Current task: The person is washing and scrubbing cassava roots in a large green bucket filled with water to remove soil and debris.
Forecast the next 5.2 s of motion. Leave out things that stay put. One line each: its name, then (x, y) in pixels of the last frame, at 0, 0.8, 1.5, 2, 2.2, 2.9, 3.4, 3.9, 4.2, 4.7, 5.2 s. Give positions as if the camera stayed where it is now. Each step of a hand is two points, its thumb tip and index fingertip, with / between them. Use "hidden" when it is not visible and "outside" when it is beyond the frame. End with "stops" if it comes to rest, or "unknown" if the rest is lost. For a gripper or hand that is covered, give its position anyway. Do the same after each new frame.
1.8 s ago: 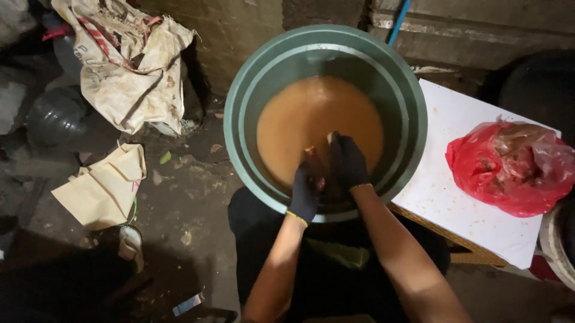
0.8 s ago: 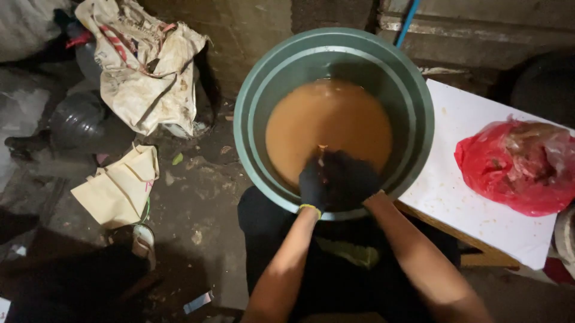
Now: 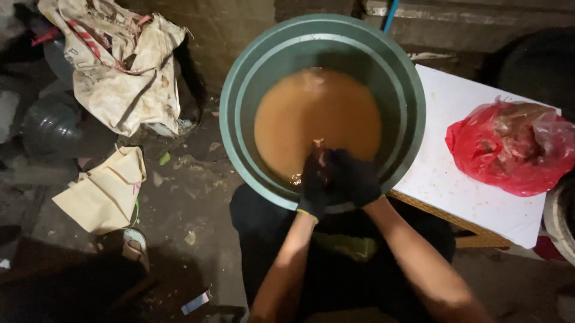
reddish-brown cassava root piece: (321, 160) (311, 152) (332, 162) (338, 171) (327, 164) (338, 168) (342, 162) (342, 169) (335, 162) (334, 162) (333, 154)
small hand scrub brush: hidden hidden (342, 148) (348, 147) (349, 146) (351, 141) (360, 151) (347, 149) hidden hidden hidden
left hand: (330, 153)/(319, 140) (308, 154)/(305, 136) (333, 166)/(338, 152) (344, 181)/(336, 163) (339, 180)/(331, 157) (340, 187)/(337, 160) (348, 165)/(345, 152) (346, 179)/(342, 158) (345, 174)/(332, 152) (345, 163)/(336, 164) (341, 169)/(336, 157)
right hand: (333, 178)/(336, 160) (332, 166)/(336, 154) (340, 152)/(339, 144) (338, 149)/(343, 146) (331, 160)/(335, 152) (348, 137)/(353, 138) (355, 150)/(359, 134) (352, 139)/(350, 136) (339, 158)/(346, 140) (329, 157)/(346, 146) (330, 161)/(344, 141)

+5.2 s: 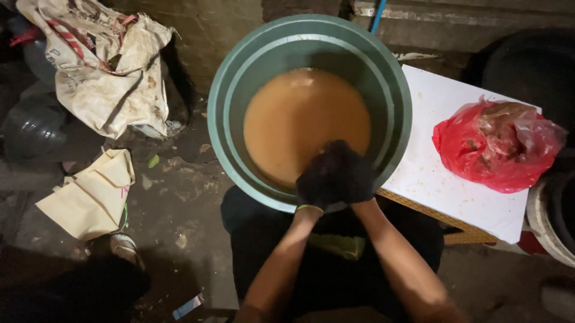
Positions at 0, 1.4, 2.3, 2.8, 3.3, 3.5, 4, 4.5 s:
small hand scrub brush: hidden (341, 140) (344, 142) (346, 143) (345, 146) (334, 149) hidden hidden
left hand: (330, 169)/(325, 157) (333, 165)/(334, 152) (326, 170)/(323, 160) (335, 163)/(325, 142) (325, 167)/(324, 160) stops
right hand: (319, 161)/(333, 141) (332, 159)/(340, 134) (336, 153)/(344, 139) (342, 150)/(346, 139) (344, 144)/(345, 151) (335, 153)/(343, 140) (334, 161)/(338, 145) (327, 167)/(329, 150)

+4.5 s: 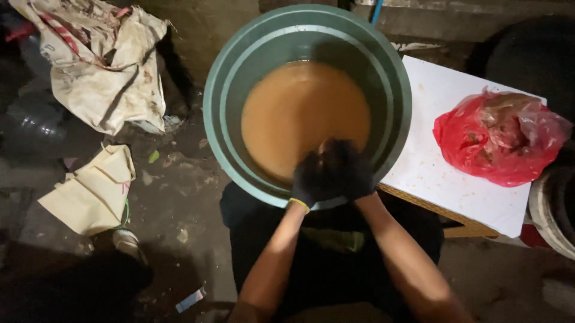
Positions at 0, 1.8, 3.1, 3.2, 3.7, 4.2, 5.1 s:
reddish-brown cassava root piece: (323, 153) (300, 158) (304, 149) stops
small hand scrub brush: hidden (336, 152) (364, 142) (363, 142) (321, 149) (350, 136) (341, 141)
left hand: (326, 158)/(322, 158) (310, 171)/(299, 155) (310, 166)/(313, 157) (309, 163)/(315, 156) (318, 155)/(320, 150) (296, 159)/(309, 146) (285, 139)/(309, 138)
right hand: (324, 162)/(325, 144) (340, 155)/(338, 145) (354, 142)/(358, 131) (354, 142)/(357, 132) (340, 150)/(341, 140) (346, 130)/(352, 128) (341, 130)/(341, 134)

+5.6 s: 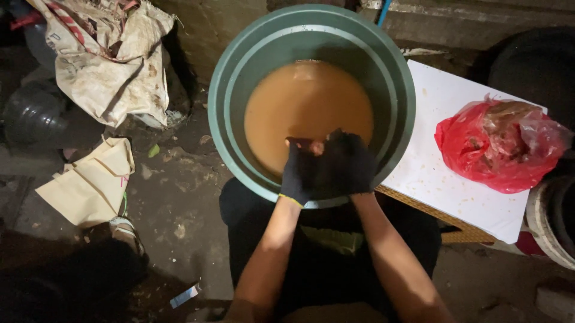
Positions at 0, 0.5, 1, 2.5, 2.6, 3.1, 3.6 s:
small hand scrub brush: (333, 136) (338, 138) (335, 145) (348, 141) (346, 142) (339, 144) (336, 144)
left hand: (309, 169)/(311, 151) (292, 135)/(310, 139) (293, 128)/(307, 132) (289, 137)/(303, 136) (294, 136)/(308, 132) (300, 133)/(312, 134) (296, 134)/(313, 137)
right hand: (326, 143)/(336, 140) (333, 141)/(345, 141) (332, 142)/(343, 137) (342, 132)/(346, 144) (335, 137)/(343, 146) (338, 145)/(338, 147) (327, 139)/(337, 139)

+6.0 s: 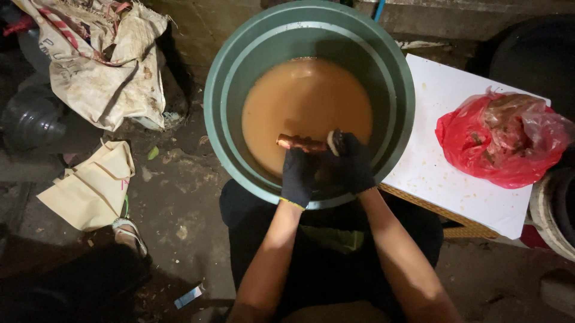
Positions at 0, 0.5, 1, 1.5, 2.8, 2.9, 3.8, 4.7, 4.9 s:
reddish-brown cassava root piece: (302, 144) (299, 145) (302, 146) (303, 146) (302, 144) (299, 144) (297, 155) (299, 152) (301, 152)
small hand scrub brush: (335, 143) (342, 140) (331, 147) (339, 141) (337, 127) (337, 124) hidden hidden hidden
left hand: (320, 161)/(304, 141) (313, 158)/(304, 145) (317, 160)/(304, 144) (293, 144)/(308, 136) (304, 149)/(307, 142) (292, 131)/(303, 139) (307, 148)/(295, 156) (301, 154)/(294, 153) (311, 152)/(298, 152)
right hand: (327, 144)/(331, 134) (329, 142)/(337, 140) (326, 147)/(333, 137) (328, 143)/(333, 132) (339, 133)/(340, 132) (335, 141)/(339, 139) (316, 158)/(322, 145) (313, 152)/(323, 151) (308, 157)/(320, 148)

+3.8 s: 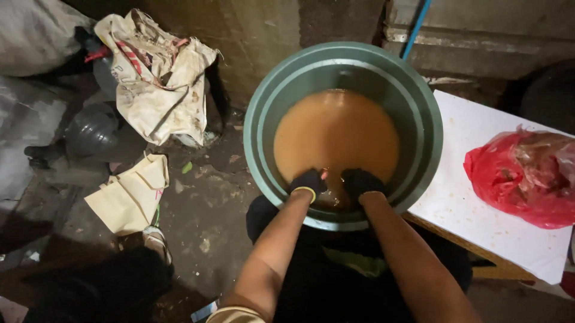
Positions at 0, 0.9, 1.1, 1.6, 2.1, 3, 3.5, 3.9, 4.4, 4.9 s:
reddish-brown cassava root piece: (323, 176) (325, 173) (327, 174) (326, 177) (326, 178) (324, 165) (324, 168) (339, 169) (339, 178) (328, 170)
left hand: (333, 170)/(320, 177) (327, 175)/(320, 174) (336, 174)/(324, 174) (327, 181)/(316, 173) (337, 177)/(323, 174) (330, 170)/(322, 162) (318, 158)/(328, 159) (343, 171)/(343, 161) (350, 168)/(337, 166) (303, 153)/(330, 154)
right hand: (341, 180)/(347, 168) (339, 173)/(348, 174) (334, 178)/(345, 171) (335, 174)/(350, 168) (334, 172)/(349, 167) (339, 148)/(348, 154) (342, 150)/(345, 153) (333, 161)/(338, 155) (338, 165)/(343, 151) (338, 177)/(339, 159)

